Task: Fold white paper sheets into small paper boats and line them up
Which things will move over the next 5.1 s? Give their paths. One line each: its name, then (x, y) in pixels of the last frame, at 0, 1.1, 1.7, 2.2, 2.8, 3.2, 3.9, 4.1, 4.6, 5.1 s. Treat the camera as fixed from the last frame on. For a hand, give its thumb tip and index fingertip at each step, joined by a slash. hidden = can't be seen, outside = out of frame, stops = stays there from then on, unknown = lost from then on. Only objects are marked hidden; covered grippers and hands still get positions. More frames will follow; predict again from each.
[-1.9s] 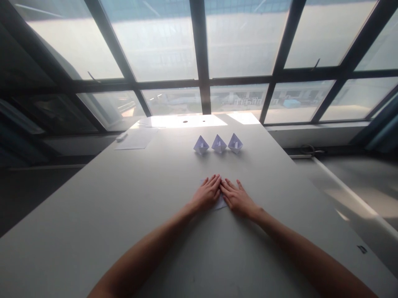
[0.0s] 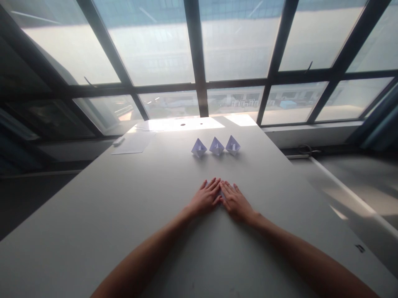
right hand: (222, 199)/(219, 184) (224, 197)/(221, 183) (229, 194)/(227, 181) (236, 187)/(234, 175) (235, 186)/(236, 174) (232, 186)/(233, 174) (230, 191)/(224, 185) (227, 197)/(222, 193) (226, 203)/(222, 188) (233, 183)/(228, 183)

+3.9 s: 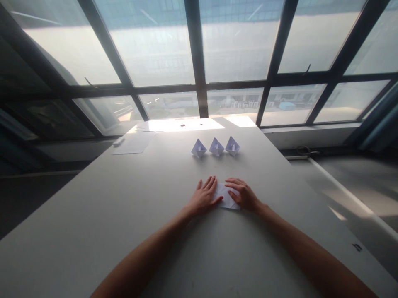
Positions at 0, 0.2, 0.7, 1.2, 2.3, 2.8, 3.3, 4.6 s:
left hand: (223, 198)/(219, 180) (220, 194)/(219, 179) (218, 195)/(219, 186) (212, 185)/(213, 178) (218, 192)/(221, 188) (221, 196)/(220, 183) (222, 196)/(221, 183) unknown
right hand: (230, 191)/(224, 186) (226, 197)/(221, 193) (225, 203)/(221, 189) (232, 183)/(227, 184) (228, 195)/(224, 193) (225, 196)/(221, 184) (226, 193)/(224, 181) (238, 182)/(241, 172)

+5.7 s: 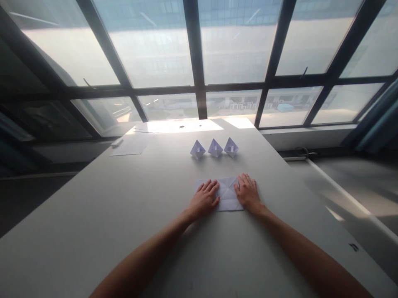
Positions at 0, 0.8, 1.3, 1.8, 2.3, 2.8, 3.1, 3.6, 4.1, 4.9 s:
right hand: (236, 185)/(238, 177) (227, 189)/(221, 185) (224, 196)/(218, 195) (227, 192)/(221, 183) (233, 189)/(230, 179) (230, 192)/(228, 179) (235, 196)/(232, 180) (228, 190)/(224, 181) (222, 202)/(228, 184) (224, 198)/(217, 187)

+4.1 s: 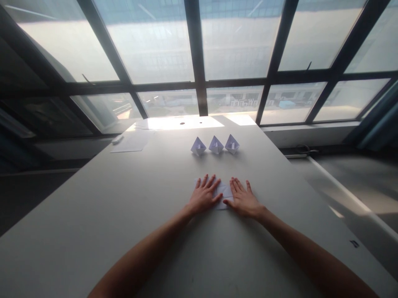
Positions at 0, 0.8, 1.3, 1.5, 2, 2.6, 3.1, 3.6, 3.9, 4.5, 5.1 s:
right hand: (223, 199)/(229, 181) (225, 195)/(218, 184) stops

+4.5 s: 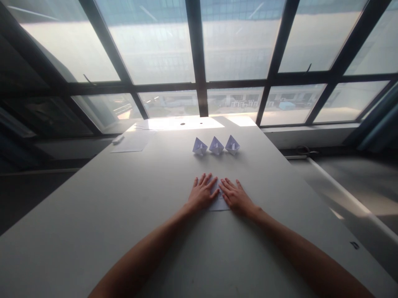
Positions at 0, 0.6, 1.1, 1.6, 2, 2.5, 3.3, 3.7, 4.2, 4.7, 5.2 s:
white paper sheet with creases: (219, 195) (217, 195) (217, 190) (221, 191) (226, 193) (223, 197) (223, 199) (223, 198) (218, 197) (223, 198) (225, 190)
left hand: (218, 190)/(217, 178) (214, 187)/(214, 178) (209, 183)/(206, 172) (216, 186)/(218, 171) (225, 199)/(231, 186) (221, 191)/(224, 191) (221, 195)/(225, 182) (222, 195)/(224, 182) (216, 190)/(207, 177) (216, 194)/(226, 190) (227, 204)/(226, 186)
right hand: (224, 195)/(217, 185) (223, 196)/(216, 187) (232, 191)/(223, 183) (232, 191)/(223, 183) (232, 190)/(223, 182) (227, 193)/(223, 190) (224, 191)/(222, 179) (227, 188)/(230, 176) (224, 194)/(221, 181) (229, 191)/(222, 181) (230, 188)/(227, 187)

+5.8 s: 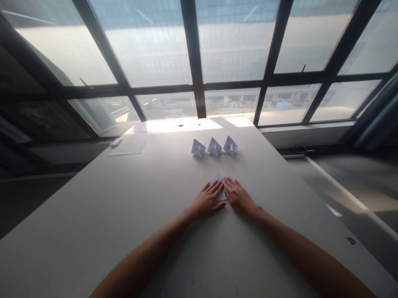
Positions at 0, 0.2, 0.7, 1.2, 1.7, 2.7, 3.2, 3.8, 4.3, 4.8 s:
right hand: (226, 191)/(222, 181) (225, 192)/(222, 181) (226, 192)/(222, 181) (225, 192)/(222, 182) (225, 192)/(222, 182) (227, 191)/(224, 190) (231, 185)/(227, 180) (222, 194)/(222, 181) (225, 194)/(226, 180) (225, 193)/(226, 180)

